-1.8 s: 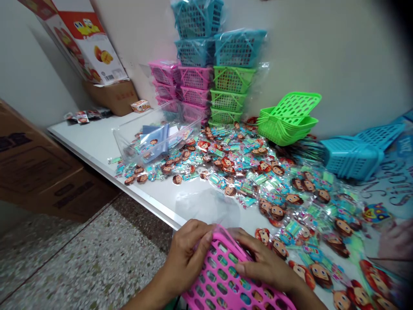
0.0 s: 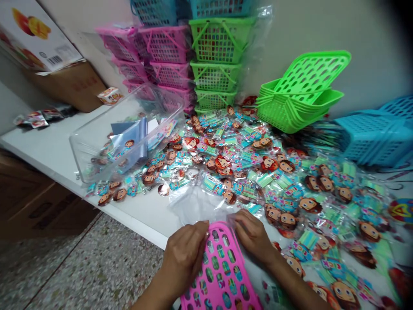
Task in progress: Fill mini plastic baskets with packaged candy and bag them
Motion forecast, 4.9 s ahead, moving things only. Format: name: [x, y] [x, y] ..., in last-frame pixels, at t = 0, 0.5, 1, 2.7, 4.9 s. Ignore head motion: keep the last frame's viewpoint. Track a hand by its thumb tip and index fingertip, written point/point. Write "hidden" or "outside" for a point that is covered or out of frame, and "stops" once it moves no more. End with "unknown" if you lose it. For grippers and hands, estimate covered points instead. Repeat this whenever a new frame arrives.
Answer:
pink lidded basket of candy: [218, 274] [219, 277] [211, 271] [214, 270] outside
clear plastic bag: [203, 214] [213, 214] [205, 214] [200, 219] outside
left hand: [203, 243]/[212, 224] [203, 245]/[214, 228] [183, 239]/[175, 218] [178, 267]/[181, 257] outside
right hand: [233, 223]/[227, 222] [248, 244]/[243, 224] [229, 263]/[235, 227] [237, 265]/[238, 231] unknown

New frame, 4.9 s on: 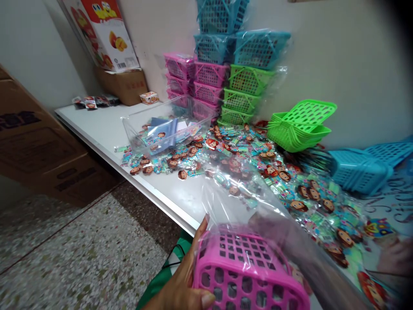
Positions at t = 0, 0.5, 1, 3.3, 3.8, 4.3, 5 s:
pink lidded basket of candy: [248, 277] [240, 282] [228, 283] [218, 270] [216, 247] [215, 218] [218, 217]
clear plastic bag: [245, 232] [239, 239] [228, 248] [220, 254] [217, 238] [214, 214] [217, 213]

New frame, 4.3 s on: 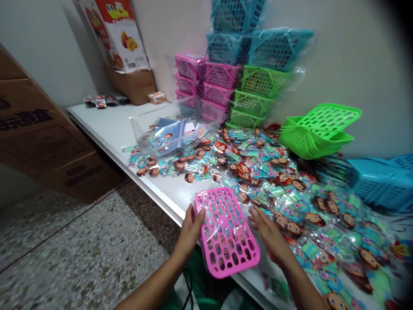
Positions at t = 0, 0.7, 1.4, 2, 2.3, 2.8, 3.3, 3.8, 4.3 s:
pink lidded basket of candy: [225, 231] [227, 230] [227, 237] [227, 237] [222, 235] [225, 233] [223, 232] [223, 229] [214, 211]
clear plastic bag: [224, 226] [227, 226] [225, 231] [224, 230] [220, 228] [222, 227] [221, 226] [220, 224] [213, 207]
left hand: [204, 216]/[198, 206] [213, 227]/[201, 207] [201, 197]/[195, 200] [198, 223]/[191, 212] [222, 255]/[206, 220] [236, 280]/[239, 242] [238, 282]/[241, 243] [236, 278]/[245, 267] [231, 253]/[244, 249]
right hand: [250, 217]/[247, 210] [252, 234]/[244, 233] [249, 234]/[245, 232] [254, 248]/[252, 231] [255, 253]/[245, 241] [256, 239]/[248, 227] [256, 236]/[248, 234] [264, 286]/[264, 253] [247, 242]/[242, 226]

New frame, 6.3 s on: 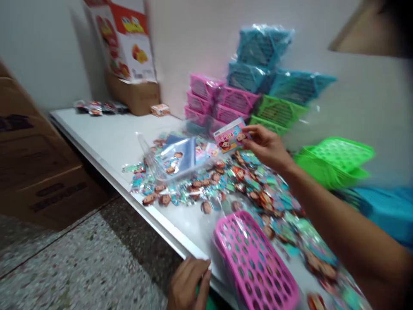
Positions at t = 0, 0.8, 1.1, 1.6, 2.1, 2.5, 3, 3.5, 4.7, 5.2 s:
clear plastic bag: [250, 257] [250, 257] [250, 257] [250, 257] [250, 257] [258, 259] [263, 264] [270, 272] [290, 296] [274, 288]
cartoon label card: [230, 136] outside outside outside outside outside [297, 304] [272, 270] stops
left hand: [214, 285]/[222, 275] outside outside outside outside outside outside outside outside [238, 308]/[221, 279]
right hand: [244, 143]/[240, 134] outside outside outside outside outside outside outside outside outside

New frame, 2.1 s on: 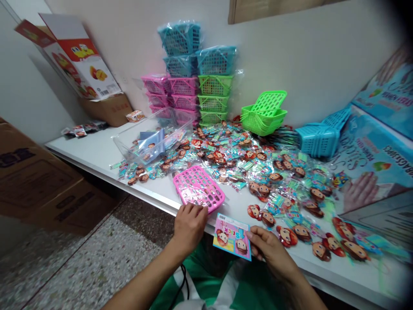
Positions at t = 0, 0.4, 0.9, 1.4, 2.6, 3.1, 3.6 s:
cartoon label card: [232, 238] [224, 225] [211, 198] [198, 187] stops
left hand: [208, 217]/[209, 210] [206, 215]/[209, 212] [207, 217]/[211, 213] [205, 215]/[209, 212] [203, 222]/[203, 210] [176, 209]/[175, 205] [194, 227]/[198, 231]
right hand: [247, 232]/[249, 242] [239, 219]/[241, 227] [218, 208]/[219, 214] [222, 225]/[219, 215] [233, 212]/[234, 202] [214, 215]/[214, 223] [207, 215]/[208, 221]

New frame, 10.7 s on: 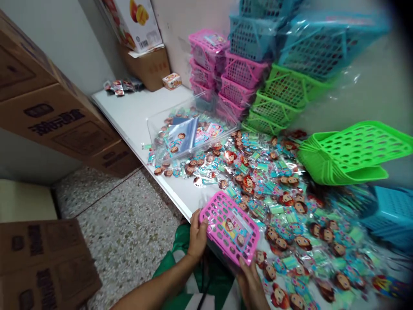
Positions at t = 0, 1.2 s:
cartoon label card: [235, 230] [225, 229]
left hand: [204, 219]/[204, 210] [205, 222]/[211, 215]
right hand: [241, 258]/[239, 243] [230, 258]/[226, 247]

